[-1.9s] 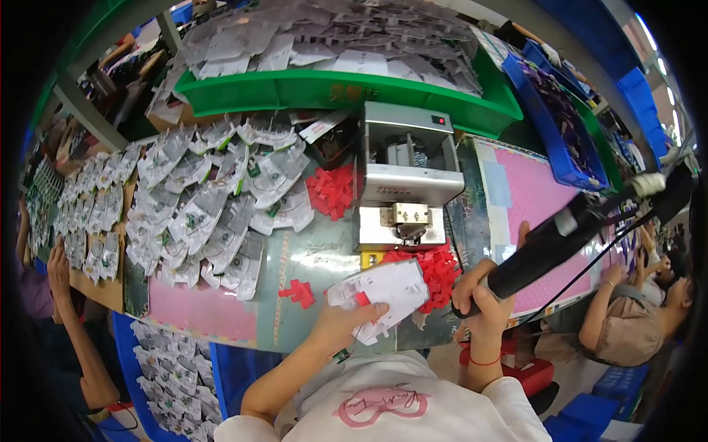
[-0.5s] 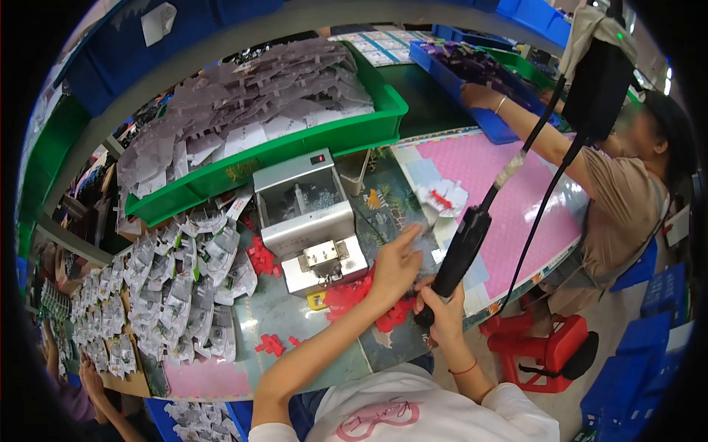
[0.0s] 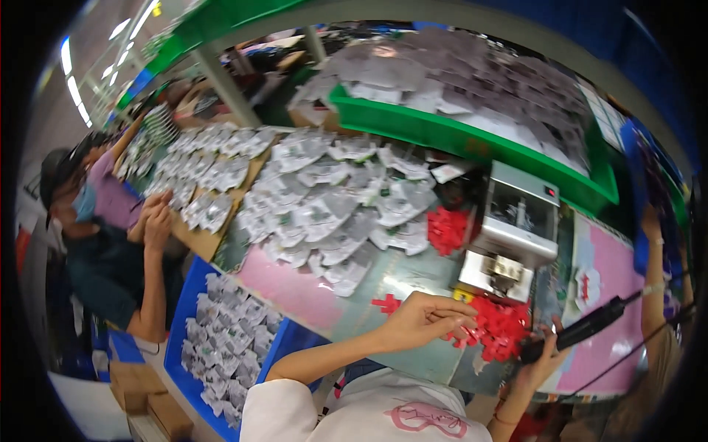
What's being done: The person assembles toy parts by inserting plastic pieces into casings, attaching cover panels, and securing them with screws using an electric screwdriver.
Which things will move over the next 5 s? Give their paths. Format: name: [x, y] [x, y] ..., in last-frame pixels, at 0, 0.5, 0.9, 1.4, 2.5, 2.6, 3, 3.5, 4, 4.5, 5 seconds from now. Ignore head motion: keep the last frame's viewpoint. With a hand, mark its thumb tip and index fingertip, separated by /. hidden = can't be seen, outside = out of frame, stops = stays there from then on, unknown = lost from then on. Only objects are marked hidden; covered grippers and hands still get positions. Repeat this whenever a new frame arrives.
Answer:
white toy casing with wired circuit board: [324, 213] [324, 213] [318, 213] [418, 280] [460, 304] [459, 305] [454, 309] [453, 308] [445, 312] [380, 277] [388, 282]
left hand: [456, 326]/[471, 313] [312, 249]/[311, 240] [310, 248]/[308, 242] [378, 324]/[389, 322] [456, 349]/[465, 319] [457, 347]/[464, 319] [457, 351]/[457, 323] [444, 348]/[451, 336] [442, 347]/[443, 328] [386, 303]/[397, 286] [392, 310]/[394, 282]
right hand: [553, 334]/[569, 323] [558, 343]/[594, 338] [532, 336]/[555, 326] [477, 304]/[490, 261] [495, 300]/[496, 270] [479, 316]/[488, 286] [456, 339]/[454, 317] [431, 381]/[434, 377] [426, 388]/[429, 383] [502, 348]/[500, 341] [499, 355]/[503, 350]

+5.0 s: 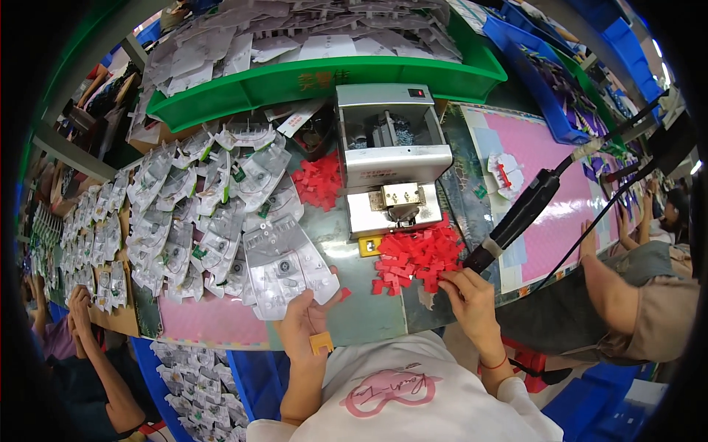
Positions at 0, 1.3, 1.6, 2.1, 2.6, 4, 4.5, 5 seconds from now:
white toy casing with wired circuit board: [285, 269] [308, 270] [311, 270] [338, 279] [339, 281] [324, 293] [317, 345] [335, 353]
red plastic insert piece: hidden [435, 299] [434, 300] [390, 303] [352, 288] [334, 303] [316, 357] [331, 364]
red plastic insert piece: [344, 294] [344, 294] [344, 294] [344, 294] [344, 294] [344, 294] [344, 294] [342, 308]
left hand: [305, 296]/[293, 264] [325, 300]/[317, 268] [329, 299]/[319, 266] [358, 306]/[351, 300] [363, 308]/[355, 295] [329, 312]/[295, 288] [303, 359]/[300, 331] [318, 364]/[320, 335]
right hand: [447, 284]/[448, 277] [449, 300]/[446, 294] [444, 309]/[446, 302] [408, 310]/[403, 305] [381, 305]/[364, 298] [360, 325]/[337, 317] [362, 280]/[356, 275] [353, 295]/[341, 293]

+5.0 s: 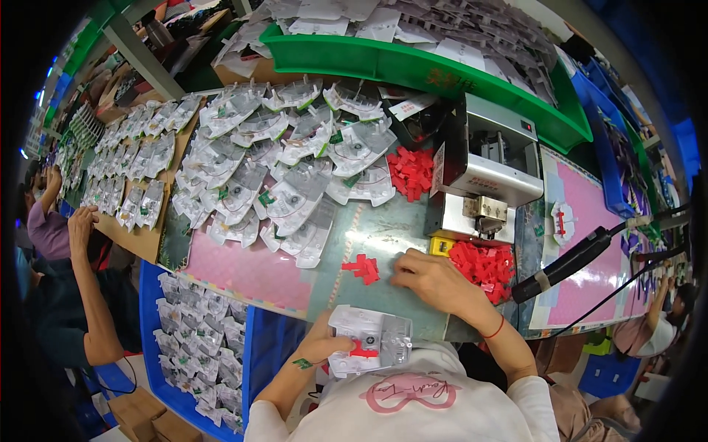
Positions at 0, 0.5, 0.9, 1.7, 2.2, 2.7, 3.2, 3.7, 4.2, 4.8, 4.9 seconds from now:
white toy casing with wired circuit board: [371, 340] [414, 328] [428, 330] [429, 303] [429, 306] [429, 293] [437, 280] [448, 283] [464, 286] stops
red plastic insert piece: [363, 350] [402, 339] [419, 341] [420, 315] [421, 317] [422, 305] [435, 291] [441, 295] [463, 299] [469, 303] [469, 303]
red plastic insert piece: [402, 295] [407, 314] [423, 323] [426, 290] [426, 294] [426, 281] [441, 263] [448, 271] [463, 269] stops
white cover panel: hidden hidden hidden [465, 55] [465, 55] [508, 48] [498, 265] [485, 284] [496, 278] [499, 285] [500, 284]
left hand: [351, 347]/[360, 319] [399, 330]/[412, 302] [409, 336]/[431, 305] [411, 306]/[424, 279] [411, 309]/[422, 284] [409, 297]/[419, 271] [432, 280]/[441, 253] [438, 292]/[450, 260] [454, 286]/[467, 258] [464, 289]/[477, 269] [463, 290]/[476, 270]
right hand: [409, 289]/[398, 284] [424, 310]/[421, 303] [436, 321]/[428, 312] [488, 209]/[484, 199] [478, 61]/[479, 55] [534, 63]/[532, 63] [523, 238]/[526, 239] [508, 252]/[506, 253] [508, 281]/[509, 265] [512, 288]/[518, 278] [511, 288]/[517, 278]

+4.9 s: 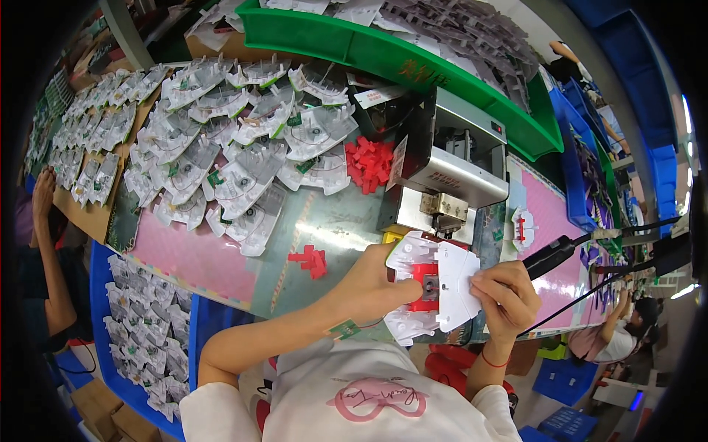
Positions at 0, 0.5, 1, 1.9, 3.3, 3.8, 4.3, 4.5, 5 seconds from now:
black electric screwdriver: [542, 261] [542, 261] [542, 261] [542, 261] [567, 247] [554, 230] [556, 264] [551, 276] [561, 307]
white toy casing with wired circuit board: [423, 287] [425, 290] [413, 294] [398, 289] [380, 282] [375, 274] [381, 275] [385, 280] [389, 285]
red plastic insert piece: [424, 304] [420, 306] [401, 309] [386, 305] [369, 298] [372, 296] [374, 295] [379, 299] [377, 304]
red plastic insert piece: [424, 271] [422, 273] [404, 279] [385, 280] [364, 274] [361, 268] [368, 270] [372, 273] [377, 275]
white cover panel: [458, 286] [452, 289] [436, 294] [417, 285] [395, 276] [390, 268] [397, 268] [401, 273] [409, 282]
left hand: [418, 290]/[433, 270] [413, 294]/[432, 270] [397, 297]/[414, 268] [386, 297]/[397, 256] [386, 292]/[381, 263] [384, 281]/[379, 255] [390, 282]/[385, 260] [394, 285]/[390, 263] [398, 293]/[399, 266]
right hand: [469, 291]/[477, 281] [469, 299]/[472, 285] [443, 318]/[438, 269] [405, 327]/[411, 264] [493, 247]/[502, 229] [459, 222]/[467, 217] [474, 278]/[464, 265] [470, 289]/[459, 277] [471, 326]/[479, 310]

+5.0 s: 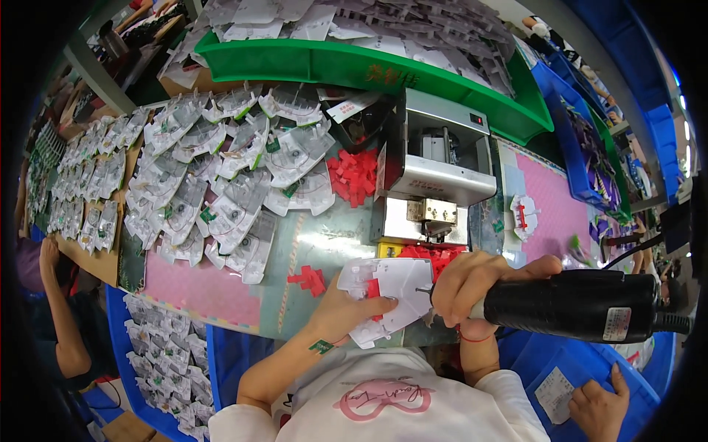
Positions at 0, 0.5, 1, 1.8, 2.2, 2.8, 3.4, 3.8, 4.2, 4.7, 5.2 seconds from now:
black electric screwdriver: [559, 306] [542, 204] [544, 257] [551, 249] [550, 263] [536, 313] [551, 260] [556, 289] [539, 261] [612, 298] [612, 298]
white toy casing with wired circuit board: [386, 296] [393, 297] [403, 305] [394, 292] [389, 286] [395, 291] [402, 296] [501, 234] [507, 242] stops
red plastic insert piece: [376, 316] [383, 313] [392, 320] [387, 309] [384, 302] [388, 309] [411, 318] [519, 252] [537, 261] stops
red plastic insert piece: [373, 287] [381, 288] [395, 295] [384, 283] [377, 277] [385, 282] [409, 297] [512, 236] [544, 250] stops
white cover panel: [405, 291] [409, 294] [420, 308] [409, 286] [404, 280] [412, 287] [434, 295] [522, 226] [532, 246] stops
left hand: [395, 303]/[394, 275] [397, 304]/[396, 278] [411, 314]/[413, 284] [401, 299]/[399, 280] [399, 292]/[396, 269] [406, 299]/[404, 273] [410, 311]/[405, 279] [502, 254]/[495, 219] [495, 258]/[501, 232] [403, 289]/[402, 253] [391, 300]/[391, 263]
right hand: [462, 336]/[470, 318] [447, 219]/[456, 210] [469, 291]/[454, 275] [455, 240]/[462, 234] [457, 296]/[456, 286] [445, 353]/[452, 335] [481, 308]/[512, 248] [506, 301]/[508, 300] [502, 276]/[529, 266] [526, 395]/[544, 394] outside

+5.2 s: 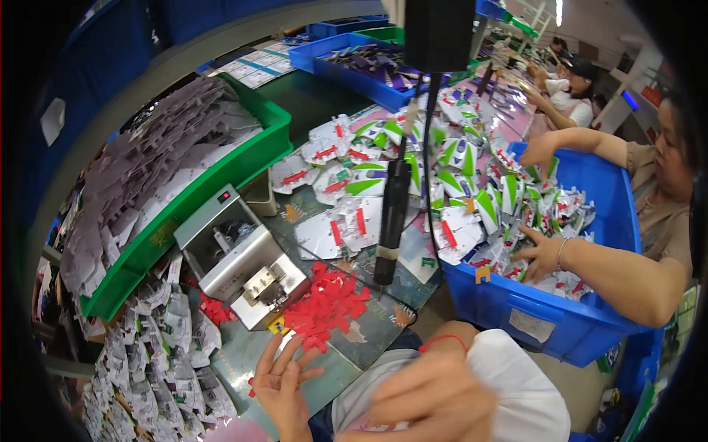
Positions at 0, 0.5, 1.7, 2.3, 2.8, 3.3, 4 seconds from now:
left hand: [292, 365]/[276, 338] [297, 378]/[272, 353] [378, 342]/[378, 323] [403, 321]/[405, 301] [404, 315]/[408, 288] [402, 320]/[404, 293] [397, 322]/[400, 298]
right hand: outside [434, 430]/[431, 437] [427, 268]/[425, 264] [433, 236]/[434, 234] [392, 203]/[384, 176] [442, 222]/[437, 186] [397, 170]/[386, 151]

